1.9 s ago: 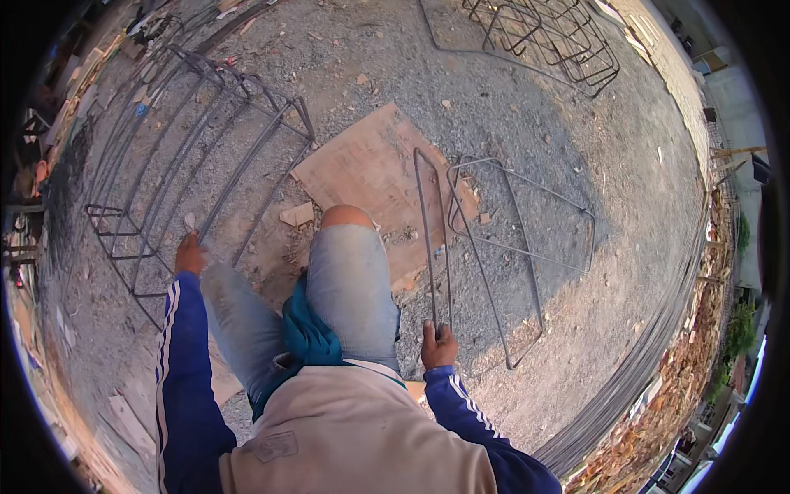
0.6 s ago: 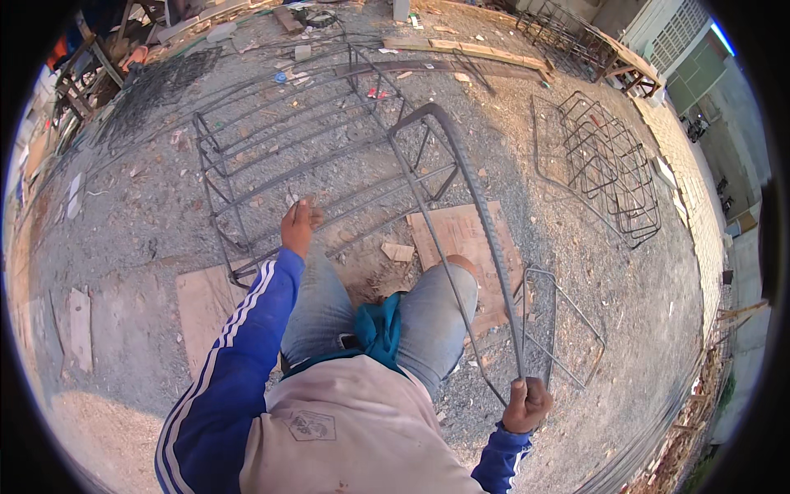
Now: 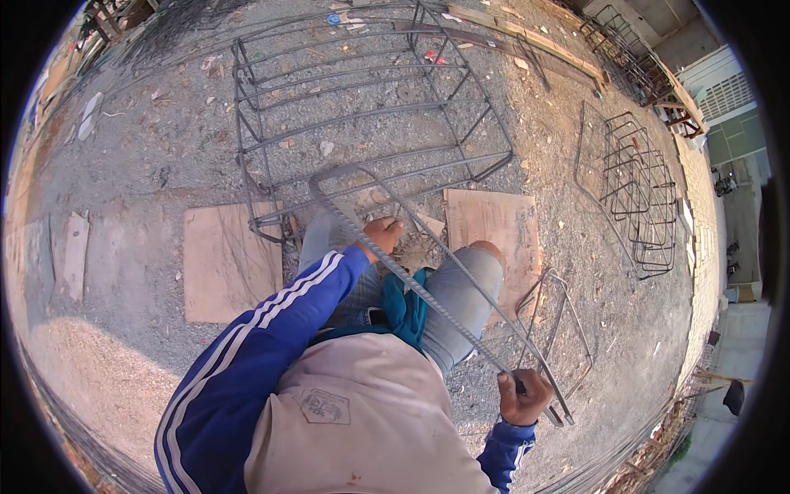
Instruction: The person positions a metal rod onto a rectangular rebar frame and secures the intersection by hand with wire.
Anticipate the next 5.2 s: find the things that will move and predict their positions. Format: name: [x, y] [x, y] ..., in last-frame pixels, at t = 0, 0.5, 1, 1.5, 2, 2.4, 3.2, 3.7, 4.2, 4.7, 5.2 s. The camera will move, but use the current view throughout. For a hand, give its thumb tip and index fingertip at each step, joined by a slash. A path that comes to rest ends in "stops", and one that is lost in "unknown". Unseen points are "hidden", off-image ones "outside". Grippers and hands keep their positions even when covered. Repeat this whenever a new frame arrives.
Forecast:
rectangular rebar loop: [432, 282] [418, 286] [412, 280] [417, 285] [430, 276] [450, 181] [354, 202] [357, 225] [344, 235] [348, 230] [350, 215]
left hand: [401, 228]/[398, 224] [328, 200]/[368, 209] [296, 196]/[325, 204] [299, 188]/[323, 197] [291, 180]/[315, 185] [137, 121]/[184, 82] [47, 126]/[93, 80] [154, 148]/[176, 162] [179, 183]/[181, 196] [194, 218]/[190, 228] [181, 237]/[173, 249]
right hand: [501, 376]/[513, 380] [439, 387]/[446, 390] [520, 374]/[533, 372] [516, 394]/[507, 397] [520, 387]/[514, 389] [560, 294]/[555, 288] [537, 218]/[506, 198] [517, 233]/[505, 230] [498, 236]/[489, 235] [495, 206]/[487, 209] [480, 177]/[470, 178]

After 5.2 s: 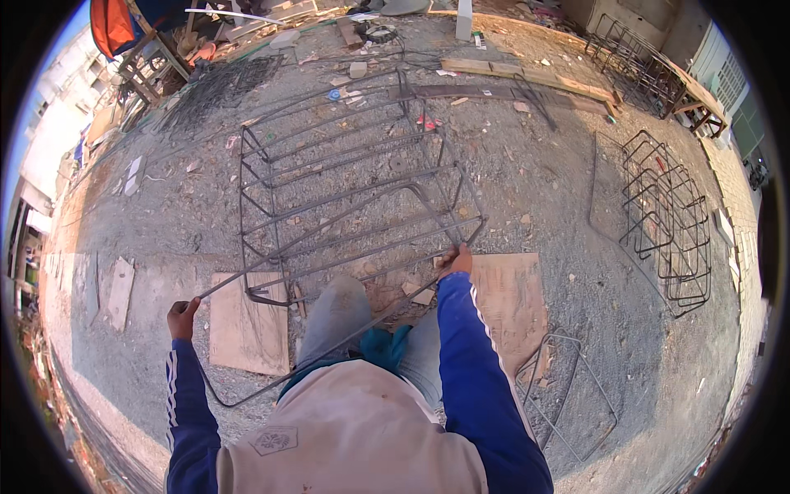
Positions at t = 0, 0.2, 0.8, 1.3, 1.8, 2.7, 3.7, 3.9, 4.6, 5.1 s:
rectangular rebar loop: [327, 290] [332, 283] [328, 286] [325, 282] [331, 272] [328, 246] [326, 232] [329, 241] [322, 227] [318, 208]
left hand: [196, 300]/[191, 307] [196, 298]/[190, 307] [196, 309]/[192, 318] [191, 300]/[185, 309] [211, 297]/[197, 310] [219, 290]/[207, 306] [244, 257]/[226, 254] [281, 219]/[266, 213] [302, 182]/[292, 197] [302, 163]/[293, 171]
right hand: [465, 244]/[454, 246] [464, 243]/[451, 244] [459, 249]/[447, 248] [457, 243]/[445, 241] [459, 237]/[446, 234] [460, 233]/[434, 218] [449, 222]/[424, 212] [450, 243]/[434, 243] [398, 170]/[409, 170] [394, 174]/[413, 172]

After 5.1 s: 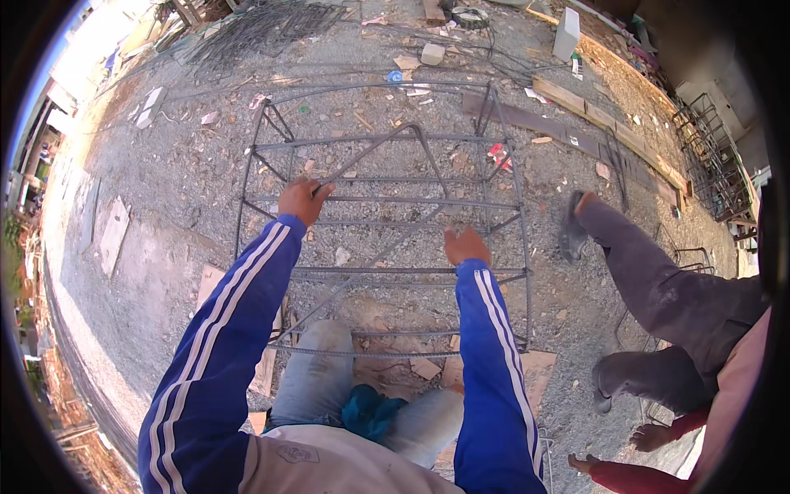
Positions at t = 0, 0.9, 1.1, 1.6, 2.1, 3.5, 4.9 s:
rectangular rebar loop: [339, 253] [348, 238] [351, 244] [353, 254] [344, 240] [317, 211] [306, 232]
left hand: [331, 189]/[317, 191] [337, 188]/[326, 189] [336, 185]/[327, 190] [336, 194]/[325, 201] [327, 166]/[318, 172] [296, 149]/[289, 151] [211, 319]/[225, 332]
right hand: [447, 234]/[468, 232] [432, 269]/[427, 266] [398, 308]/[387, 306] [393, 308]/[362, 313] [396, 290]/[360, 284] [344, 260]/[334, 257] [379, 255]/[368, 251]

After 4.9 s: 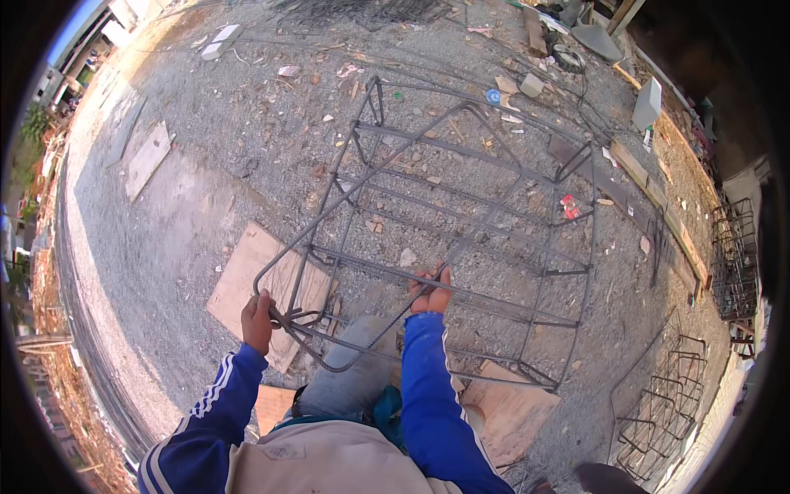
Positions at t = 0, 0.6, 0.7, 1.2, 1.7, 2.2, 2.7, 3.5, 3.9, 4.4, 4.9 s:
rectangular rebar loop: [393, 228] [429, 232] [432, 227] [407, 210] [399, 210] [381, 211] [399, 215] [386, 214] [391, 219] [384, 221] [385, 217]
left hand: [262, 291]/[273, 307] [323, 257]/[310, 248] [353, 229]/[340, 212] [334, 210]/[326, 192] [322, 229]/[318, 221] [330, 212]/[326, 215] [400, 207]/[397, 207] [381, 213]/[387, 211] [372, 284]/[382, 279] [357, 266]/[369, 259] [309, 261]/[312, 270]
right hand: [451, 270]/[440, 263] [477, 273]/[465, 266] [477, 269]/[465, 262] [465, 232]/[452, 229] [449, 262]/[437, 259] [419, 278]/[398, 289] [393, 276]/[377, 288] [395, 278]/[378, 290] [396, 280]/[378, 292] [399, 276]/[382, 289] [421, 279]/[401, 292]

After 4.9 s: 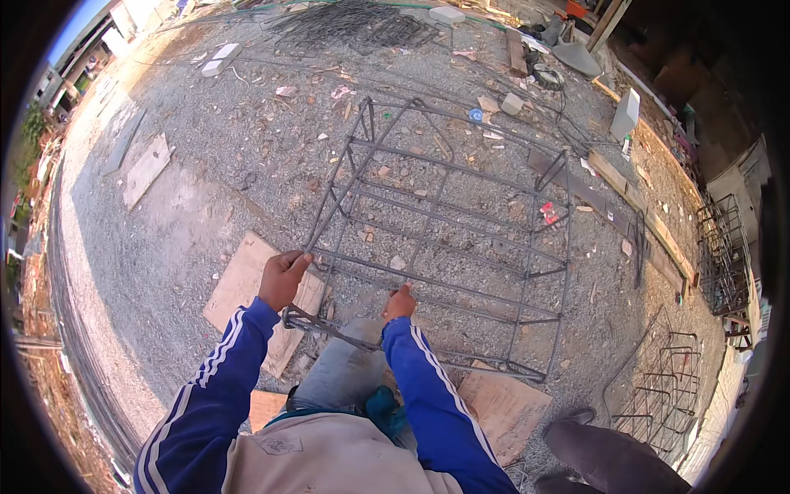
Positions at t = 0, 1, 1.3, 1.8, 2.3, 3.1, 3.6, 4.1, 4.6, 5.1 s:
left hand: [309, 257]/[311, 267] [343, 253]/[349, 258] [368, 281]/[361, 281] [360, 272]/[361, 272] [373, 275]/[373, 278] [345, 355]/[330, 325] [356, 358]/[340, 318] [349, 357]/[339, 311] [329, 367]/[317, 335] [221, 463]/[219, 440]
right hand: [410, 282]/[391, 294] [424, 296]/[423, 291] [422, 317]/[427, 317] [413, 317]/[421, 321] [415, 316]/[423, 319] [415, 316]/[425, 318] [444, 405]/[439, 398] [456, 471]/[453, 467] outside/[411, 490] outside

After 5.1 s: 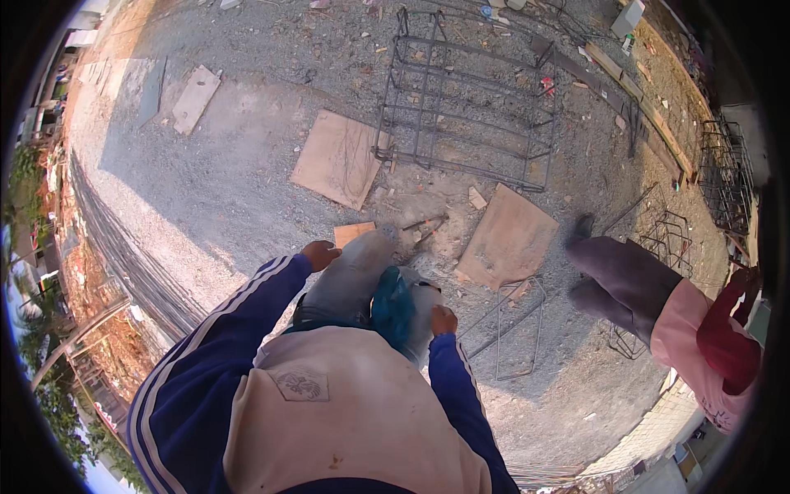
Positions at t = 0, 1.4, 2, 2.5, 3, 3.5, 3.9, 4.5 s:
rectangular rebar loop: [432, 89] [432, 89] [432, 89] [432, 89] [432, 89] [435, 55] [437, 93] [416, 135]
rectangular rebar cage frame: [469, 101] [469, 101] [469, 101] [469, 101] [469, 101] [469, 101] [477, 105] [480, 138]
left hand: [340, 256]/[333, 246] [238, 41]/[240, 44] outside outside [441, 8]/[450, 24] [436, 9]/[448, 15] [432, 29]/[447, 39] [427, 105]/[438, 108]
right hand: [436, 307]/[436, 307] [361, 71]/[367, 74] [348, 49]/[345, 56] outside outside [438, 14]/[433, 19] [435, 27]/[440, 29] [417, 69]/[424, 63]

